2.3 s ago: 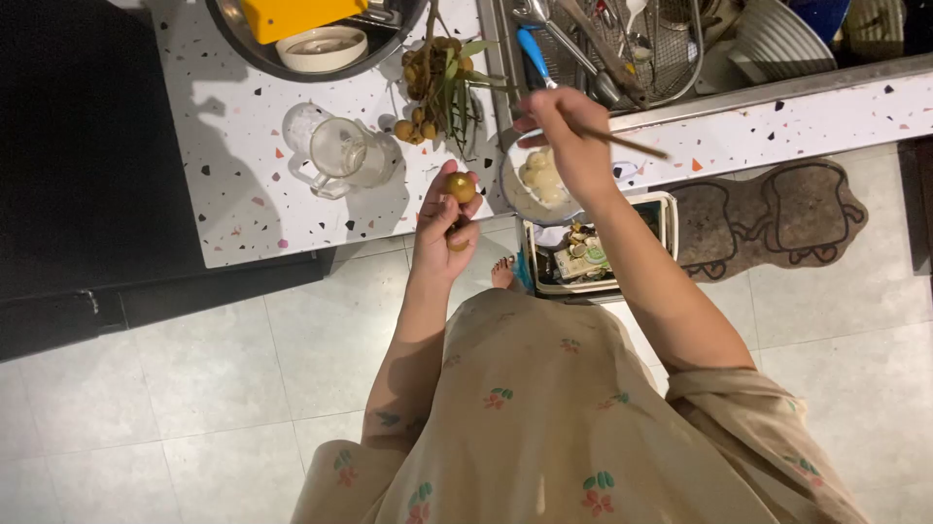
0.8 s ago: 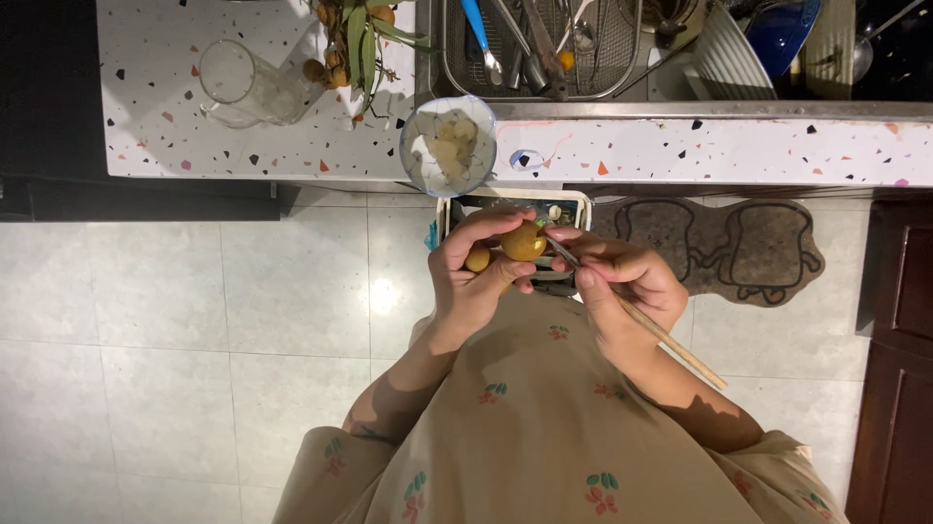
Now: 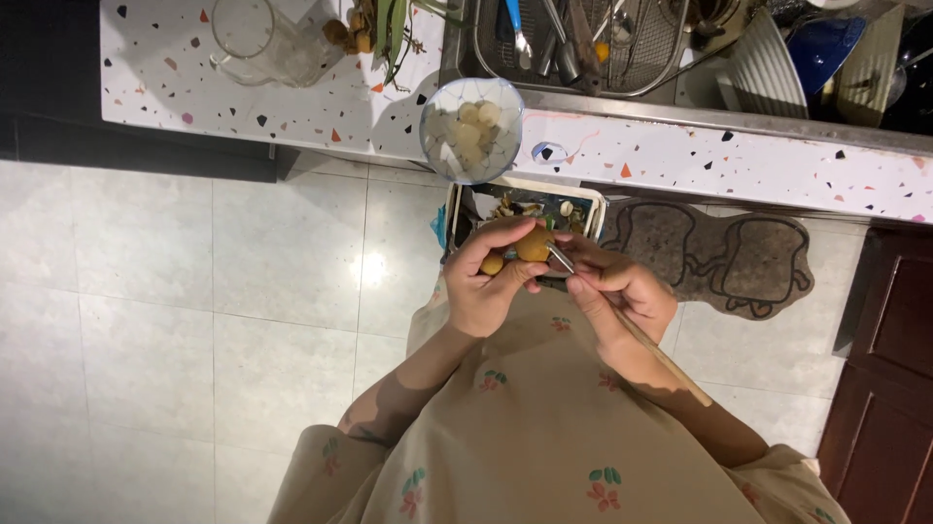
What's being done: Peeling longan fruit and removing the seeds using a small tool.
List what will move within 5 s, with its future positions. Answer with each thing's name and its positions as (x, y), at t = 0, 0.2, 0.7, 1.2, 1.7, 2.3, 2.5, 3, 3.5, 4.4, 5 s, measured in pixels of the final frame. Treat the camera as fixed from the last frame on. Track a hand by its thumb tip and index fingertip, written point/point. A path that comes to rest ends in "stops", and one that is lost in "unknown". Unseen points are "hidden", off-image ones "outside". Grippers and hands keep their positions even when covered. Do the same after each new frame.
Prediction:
metal-tipped tool with wooden handle: (630, 326) (625, 328) (619, 331) (647, 304) (641, 311) (646, 318) (643, 321) (655, 297) (648, 303) (639, 296) (637, 297)
small brown unpeeled longan: hidden hidden hidden (511, 296) (516, 301) hidden hidden hidden (503, 291) (505, 284) (495, 283)
left hand: (538, 262)/(528, 224) (534, 264)/(529, 223) (541, 261)/(539, 219) (540, 256)/(552, 219) (540, 259)/(540, 208) (541, 264)/(555, 225) (535, 263)/(549, 228) (547, 260)/(552, 212) (533, 258)/(549, 224) (537, 246)/(547, 211) (525, 239)/(546, 221)
right hand: (574, 286)/(585, 288) (569, 286)/(584, 287) (568, 285)/(582, 284) (594, 274)/(602, 263) (588, 271)/(602, 274) (584, 282)/(598, 284) (579, 285)/(595, 285) (592, 261)/(605, 262) (584, 276)/(594, 274) (577, 267)/(590, 266) (579, 270)/(590, 267)

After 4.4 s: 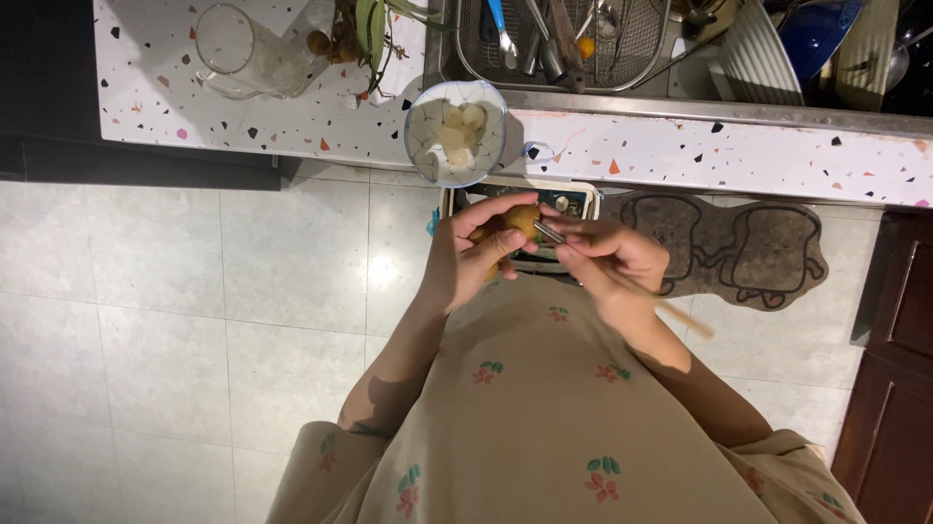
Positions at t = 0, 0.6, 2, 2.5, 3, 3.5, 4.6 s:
metal-tipped tool with wooden handle: (624, 279) (623, 281) (627, 278) (627, 286) (650, 285) (639, 295) (629, 291)
left hand: (521, 233)/(531, 198) (509, 227)/(531, 208) (523, 228)/(529, 190) (511, 232)/(522, 192) (504, 242)/(522, 204) (516, 235)/(528, 201) (516, 228)/(527, 194)
right hand: (562, 253)/(574, 251) (564, 256)/(574, 252) (566, 246)/(580, 248) (563, 251)/(577, 252) (584, 248)/(599, 257) (573, 247)/(585, 258) (569, 244)/(578, 252)

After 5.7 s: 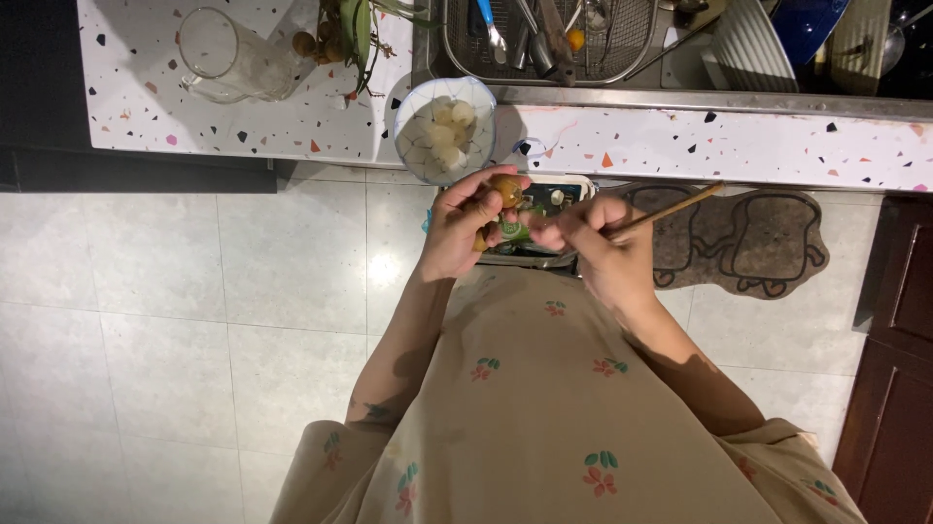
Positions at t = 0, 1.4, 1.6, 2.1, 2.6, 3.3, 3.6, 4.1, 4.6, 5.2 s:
longan fruit: (504, 191) (537, 221) (526, 224) (532, 226) (537, 225) (539, 211) (538, 211) (543, 218) (543, 220) (541, 230)
metal-tipped tool with wooden handle: (641, 221) (621, 229) (632, 223) (604, 240) (602, 247) (621, 209) (609, 231) (638, 225) (614, 247) (646, 230)
small brown unpeeled longan: (481, 240) (497, 264) (489, 265) (495, 264) (500, 268) (500, 268) stops
left hand: (495, 193)/(510, 168) (517, 219)/(535, 200) (503, 210)/(531, 205) (514, 215)/(526, 205) (516, 211)/(536, 206) (534, 229)/(529, 192) (534, 228)/(529, 190) (529, 233)/(541, 190) (533, 237)/(540, 193) (523, 238)/(527, 193)
right hand: (570, 223)/(593, 242) (566, 224)/(573, 226) (579, 219)/(581, 219) (549, 230)/(554, 218) (559, 217)/(569, 220) (555, 217)/(559, 205) (562, 210)/(564, 219) (578, 216)/(569, 205) (563, 225)/(568, 217) (575, 231)/(577, 229)

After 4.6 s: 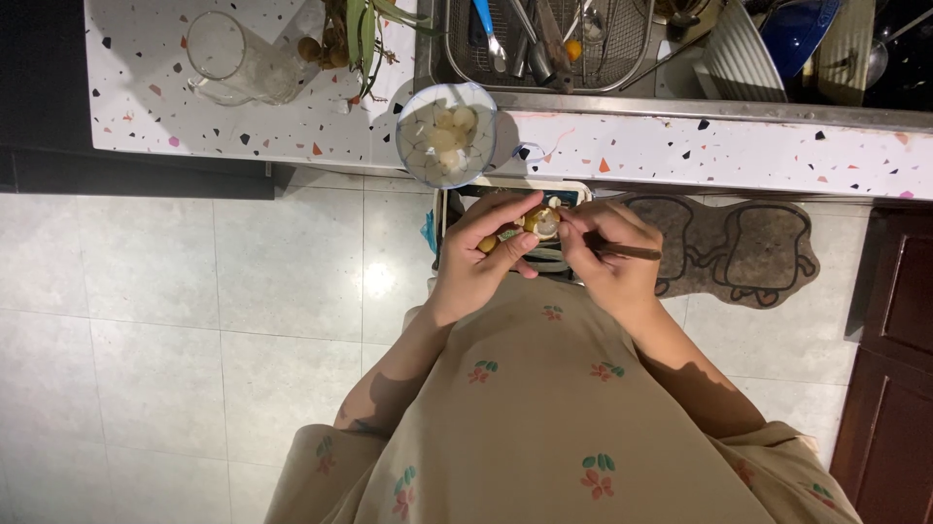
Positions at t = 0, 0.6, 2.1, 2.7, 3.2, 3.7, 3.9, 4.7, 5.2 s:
longan fruit: (542, 223) (541, 232) (535, 232) (541, 236) (538, 238) (540, 242) (538, 244) (532, 252) (534, 242)
metal-tipped tool with wooden handle: (612, 249) (644, 232) (623, 229) (645, 233) (629, 245) (619, 259) (618, 251) (652, 232) (615, 249)
left hand: (533, 239)/(540, 195) (523, 240)/(527, 195) (534, 251)/(538, 210) (533, 254)/(542, 208) (525, 256)/(534, 223) (536, 260)/(540, 218) (534, 260)/(539, 219) (519, 265)/(536, 225) (520, 254)/(532, 200)
right hand: (562, 227)/(567, 220) (574, 234)/(576, 232) (560, 233)/(558, 237) (574, 230)/(578, 231) (569, 245)/(565, 230) (568, 241)/(576, 238) (558, 247)/(567, 231) (577, 234)/(576, 238) (561, 249)/(556, 236)

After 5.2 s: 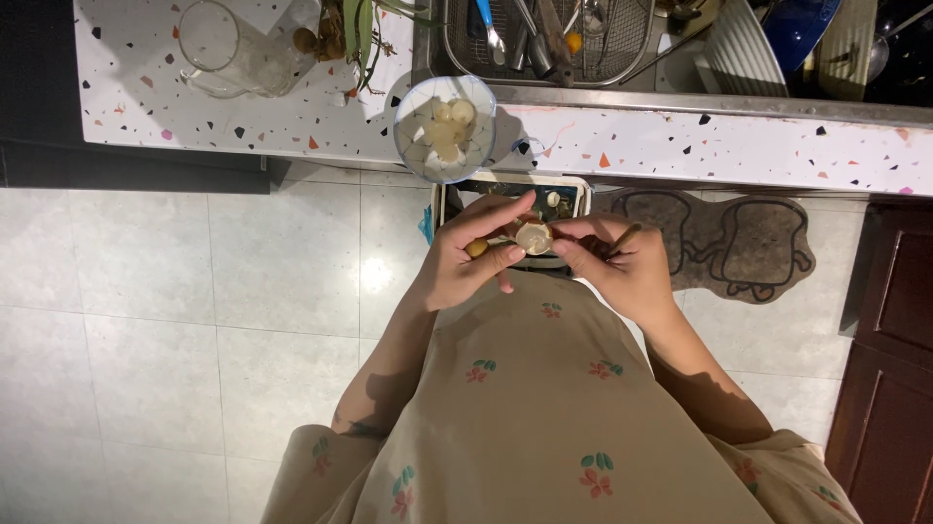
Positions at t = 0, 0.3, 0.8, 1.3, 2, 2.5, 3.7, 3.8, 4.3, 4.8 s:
longan fruit: (534, 239) (535, 232) (541, 233) (537, 235) (538, 231) (534, 221) (530, 230) (532, 229) (547, 216) (538, 216)
metal-tipped tool with wooden handle: (615, 246) (612, 249) (608, 250) (623, 234) (638, 227) (611, 245) (639, 224) (631, 227) (644, 240) (639, 233)
small brown unpeeled longan: hidden hidden hidden hidden hidden hidden (486, 271) (487, 270) (505, 269) (502, 270)
left hand: (519, 251)/(532, 196) (535, 261)/(536, 207) (537, 254)/(538, 209) (530, 255)/(541, 208) (523, 244)/(527, 200) (533, 244)/(524, 203) (518, 244)/(528, 207) (518, 242)/(528, 207) (528, 234)/(527, 195) (532, 236)/(528, 196)
right hand: (561, 246)/(556, 233) (559, 240)/(557, 228) (565, 237)/(572, 237) (553, 249)/(558, 226) (565, 232)/(567, 223) (556, 228)/(555, 226) (561, 234)/(560, 224) (554, 236)/(554, 220) (572, 221)/(575, 224) (563, 224)/(558, 221)

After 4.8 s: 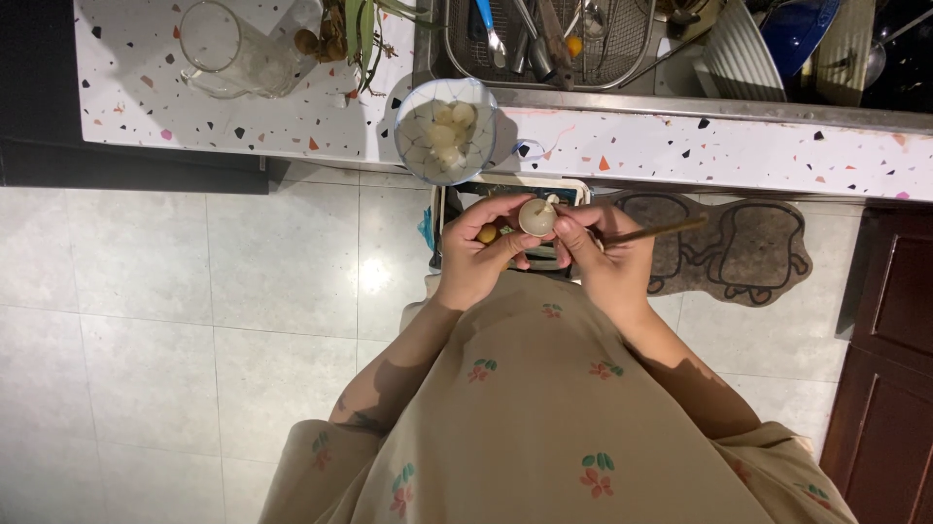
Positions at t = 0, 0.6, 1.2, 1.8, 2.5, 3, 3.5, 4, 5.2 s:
longan fruit: (538, 217) (538, 226) (541, 222) (518, 242) (509, 233) (510, 239) (512, 234) (511, 242) (518, 226)
metal-tipped tool with wooden handle: (639, 234) (637, 246) (623, 251) (595, 227) (622, 239) (638, 320) (609, 320) (617, 305) (627, 281)
small brown unpeeled longan: (487, 233) (489, 237) (483, 242) (478, 246) (466, 240) (465, 244) (469, 241) (470, 239) hidden
small brown unpeeled longan: (502, 270) (497, 271) (501, 273) (486, 281) (482, 276) (483, 280) (487, 278) (479, 278) (477, 263)
left hand: (532, 236)/(528, 197) (527, 240)/(538, 205) (519, 228)/(534, 192) (500, 251)/(526, 212) (501, 248)/(514, 202) (510, 257)/(510, 213) (508, 251)/(514, 211) (502, 241)/(522, 220) (508, 229)/(527, 202)
right hand: (563, 225)/(558, 222) (564, 230)/(560, 218) (566, 229)/(574, 227) (577, 219)/(580, 209) (575, 236)/(559, 233) (578, 274)/(605, 271) (547, 272)/(572, 283) (550, 272)/(575, 278) (556, 258)/(572, 253)

